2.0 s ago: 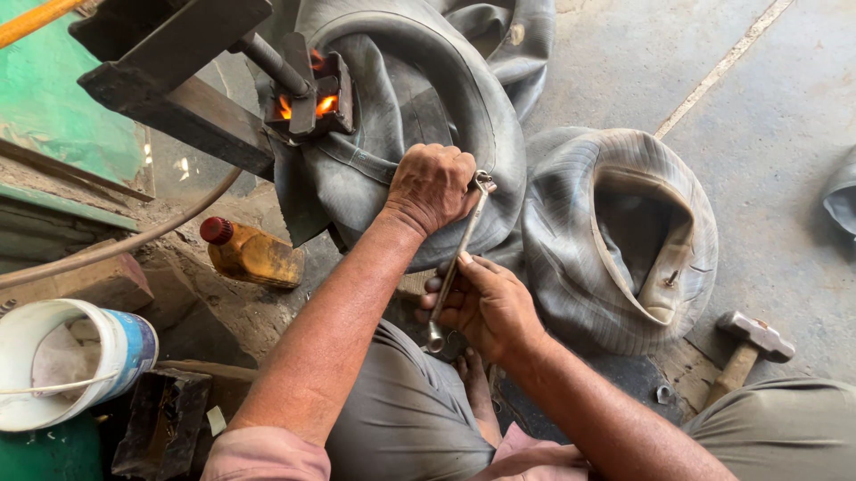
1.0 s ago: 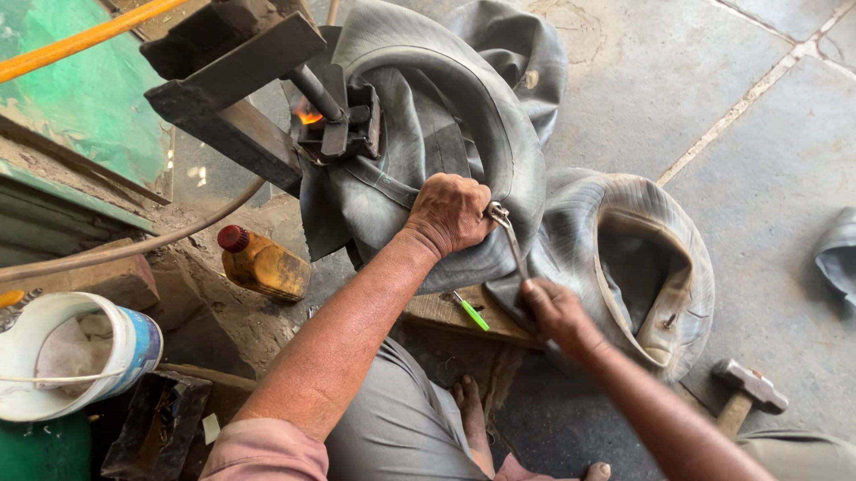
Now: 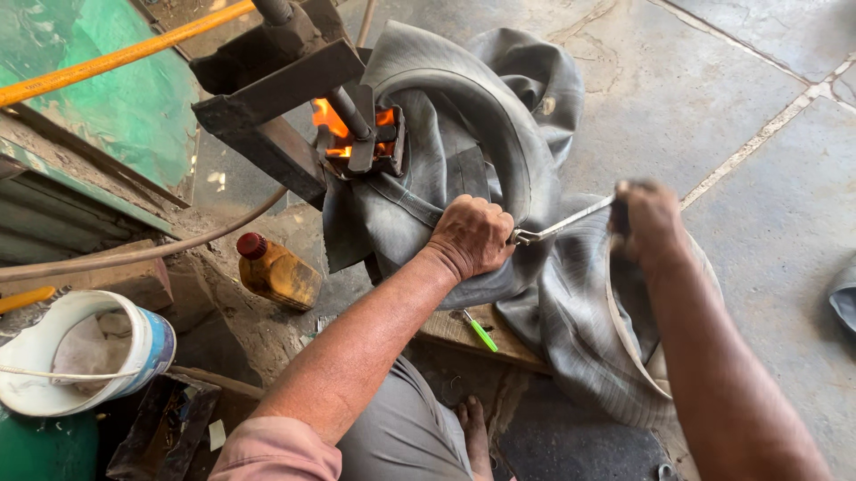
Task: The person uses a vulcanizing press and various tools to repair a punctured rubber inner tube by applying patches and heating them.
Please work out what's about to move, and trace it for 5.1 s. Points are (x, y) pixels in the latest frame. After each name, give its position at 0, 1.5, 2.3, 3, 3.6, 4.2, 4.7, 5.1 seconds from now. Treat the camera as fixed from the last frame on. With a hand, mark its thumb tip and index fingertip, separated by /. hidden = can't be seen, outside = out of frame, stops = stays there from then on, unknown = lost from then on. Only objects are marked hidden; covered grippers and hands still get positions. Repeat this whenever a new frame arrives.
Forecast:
silver ring spanner: (578, 216) hidden hidden (573, 248) (495, 283) (538, 274) (560, 332) (549, 333)
small metal valve nut: (519, 237) hidden (512, 223) (510, 217) stops
left hand: (512, 242)/(494, 237) (512, 229)/(500, 225) (513, 229)/(497, 221) (514, 223)/(495, 218) (511, 219)/(493, 218) (513, 214)/(493, 214) (518, 227)/(492, 217) (518, 225)/(491, 215)
right hand: (621, 184)/(618, 187) (470, 184)/(479, 176) (587, 71)/(581, 55) (630, 268)/(622, 266) (470, 314)/(463, 297) (536, 256)/(526, 258) (544, 324)/(544, 318) (554, 266)/(552, 256)

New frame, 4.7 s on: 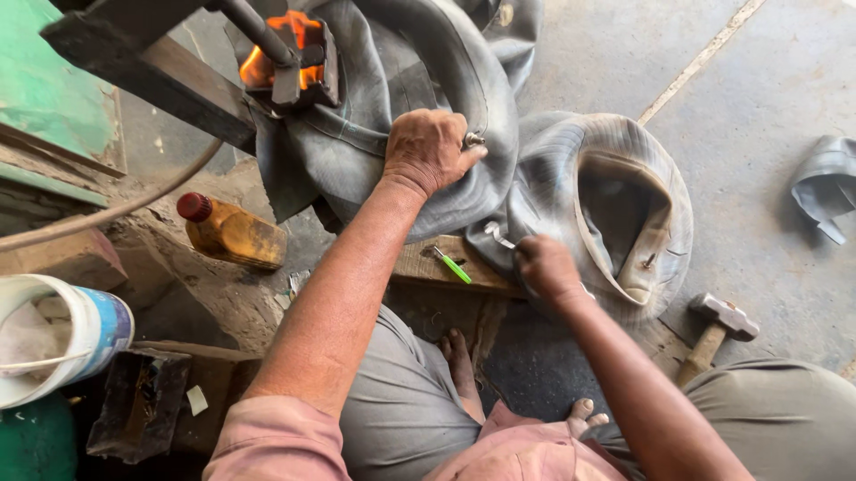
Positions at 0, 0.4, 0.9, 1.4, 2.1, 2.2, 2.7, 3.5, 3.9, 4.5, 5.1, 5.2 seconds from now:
silver ring spanner: (535, 259) (510, 264) stops
left hand: (484, 152)/(455, 143) (484, 149)/(454, 141) (472, 149)/(456, 139) (470, 134)/(456, 142) (471, 136)/(459, 141) (473, 134)/(459, 142) (470, 135)/(459, 141) (475, 131)/(461, 139) stops
right hand: (519, 253)/(519, 247) (525, 190)/(522, 180) (472, 135)/(492, 143) (472, 140)/(487, 147) (473, 132)/(488, 143) (471, 141)/(481, 140) (481, 133)/(498, 139) (477, 139)/(489, 144) (481, 133)/(487, 135) (484, 134)/(485, 121) (486, 132)/(500, 121) (478, 134)/(491, 148)

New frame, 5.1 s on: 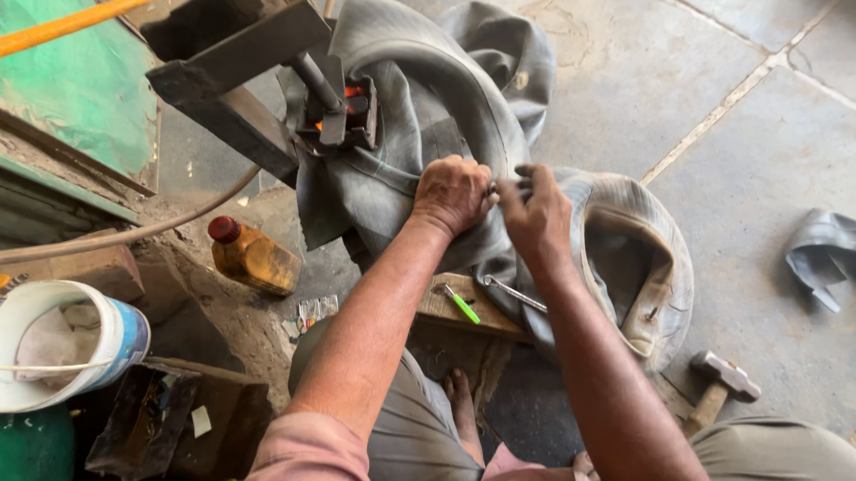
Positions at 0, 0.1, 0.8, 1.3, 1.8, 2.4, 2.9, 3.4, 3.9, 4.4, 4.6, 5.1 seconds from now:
left hand: (494, 190)/(478, 189) (496, 185)/(477, 188) (494, 188)/(479, 185) (496, 181)/(479, 180) (494, 186)/(476, 186) (493, 188)/(476, 185) (492, 188)/(477, 187) (491, 190)/(469, 187) (489, 193)/(471, 186) (476, 180)/(470, 182) (482, 180)/(471, 182) (492, 196)/(470, 186)
right hand: (507, 183)/(520, 174) (499, 184)/(509, 197) (506, 182)/(511, 177) (503, 191)/(498, 181) (496, 190)/(500, 182) (503, 189)/(510, 178) (500, 198)/(513, 181) (495, 189)/(511, 174) (491, 196)/(506, 174) (499, 186)/(493, 186) (512, 184)/(500, 184) (672, 230)/(674, 224)

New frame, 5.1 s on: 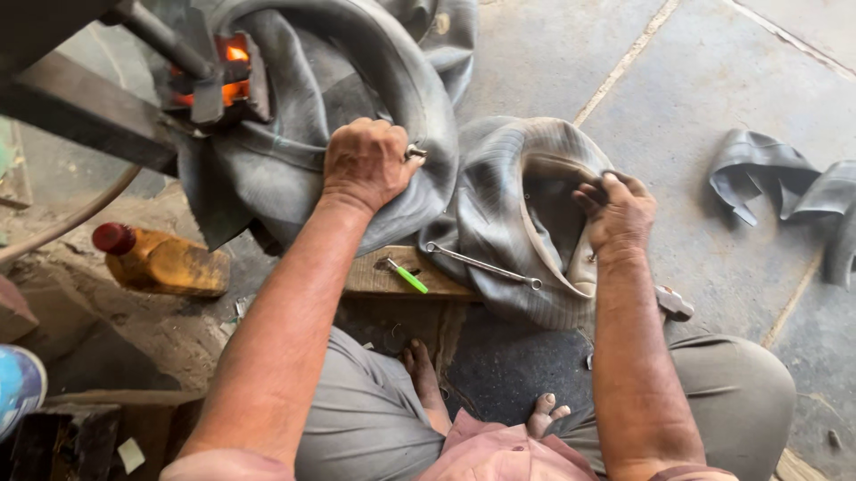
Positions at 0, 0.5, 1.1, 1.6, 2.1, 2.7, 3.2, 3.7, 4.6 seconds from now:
left hand: (422, 161)/(396, 153) (421, 163)/(389, 160) (418, 162)/(388, 158) (425, 160)/(397, 154) (405, 144)/(397, 153) (402, 145)/(397, 154) (401, 146)/(393, 157) (400, 147)/(394, 154) (402, 159)/(395, 152)
right hand: (609, 174)/(611, 168) (537, 222)/(542, 214) (521, 202)/(528, 200) (567, 164)/(567, 156) (413, 158)/(426, 144) (410, 154)/(424, 148) (410, 153)/(422, 152) (412, 155)/(427, 153) (408, 140)/(421, 151)

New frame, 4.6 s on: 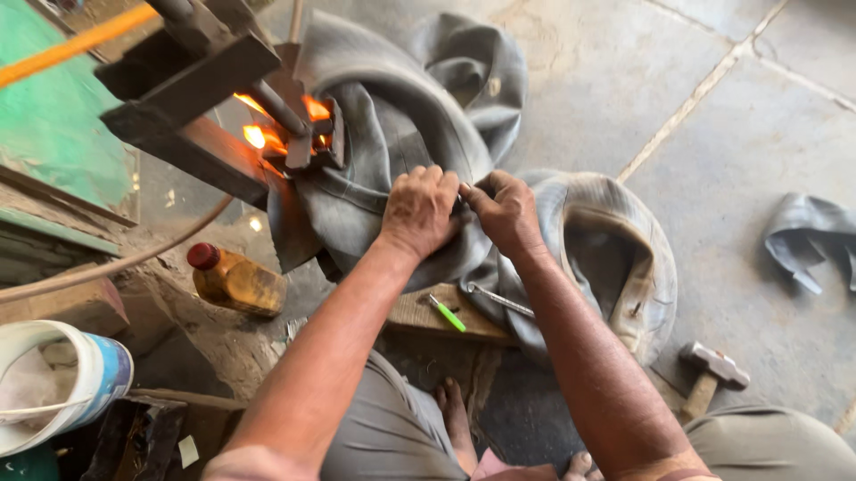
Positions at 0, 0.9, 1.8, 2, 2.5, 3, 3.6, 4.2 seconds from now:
right hand: (462, 182)/(473, 192) (467, 200)/(464, 186) (470, 200)/(469, 182) (471, 199)/(468, 183) (474, 199)/(470, 182) (469, 195)/(470, 182) (470, 192)/(470, 183) (461, 185)/(462, 174)

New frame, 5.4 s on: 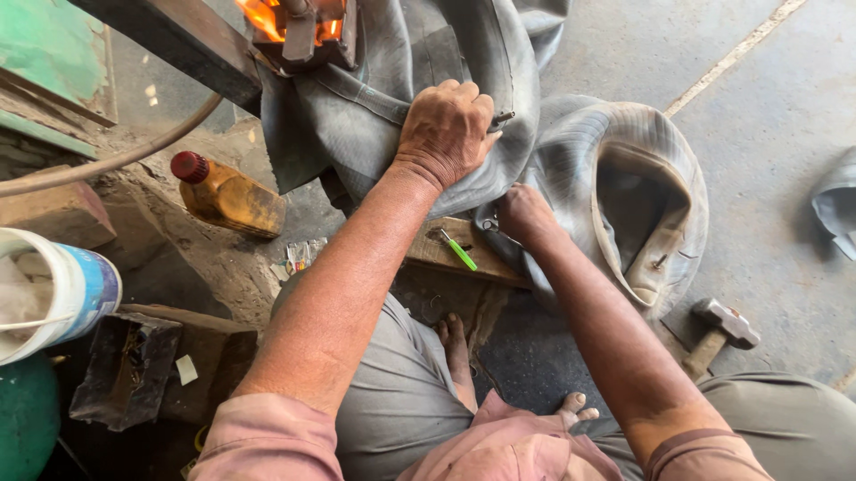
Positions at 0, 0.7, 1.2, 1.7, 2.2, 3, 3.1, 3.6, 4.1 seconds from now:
left hand: (497, 137)/(476, 123) (500, 137)/(477, 119) (498, 134)/(476, 119) (498, 132)/(476, 118) (499, 127)/(475, 114) (500, 127)/(476, 114) (501, 127)/(476, 114) (502, 129)/(478, 112) (524, 116)/(512, 95)
right hand: (497, 204)/(499, 207) (499, 212)/(491, 203) (497, 214)/(486, 203) (501, 208)/(503, 203) (480, 256)/(485, 251) (488, 253)/(486, 249) (490, 249)/(487, 246) (486, 259)/(487, 250) (524, 282)/(525, 267)

